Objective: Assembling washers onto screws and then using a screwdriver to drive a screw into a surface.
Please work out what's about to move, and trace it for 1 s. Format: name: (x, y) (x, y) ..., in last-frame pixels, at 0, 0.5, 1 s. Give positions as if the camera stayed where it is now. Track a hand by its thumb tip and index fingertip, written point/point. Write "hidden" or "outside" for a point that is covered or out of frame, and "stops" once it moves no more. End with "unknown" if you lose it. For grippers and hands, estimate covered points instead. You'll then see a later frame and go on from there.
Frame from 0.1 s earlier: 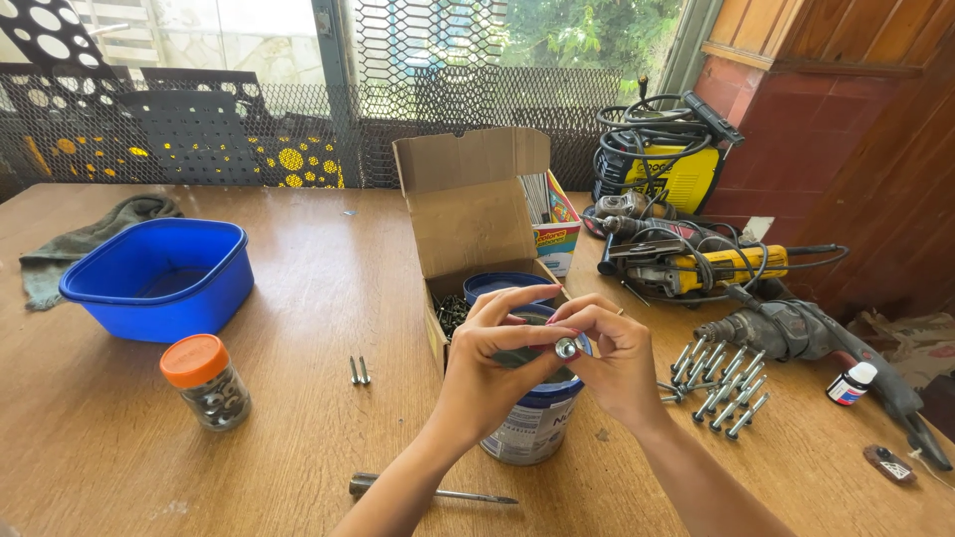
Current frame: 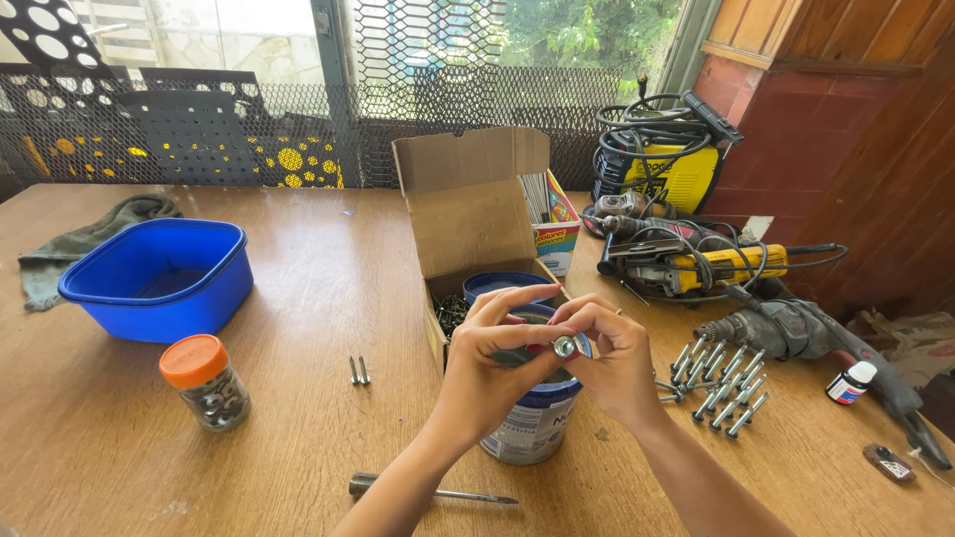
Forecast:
metal screw with washer: (564, 346) (563, 345) (547, 379)
thin applicator stick: (603, 322) (576, 333) hidden
left hand: (567, 350)/(573, 334) (561, 348)/(566, 340) (535, 388)/(539, 380)
right hand: (550, 341)/(558, 343) (555, 351)/(545, 338) (616, 274)/(621, 273)

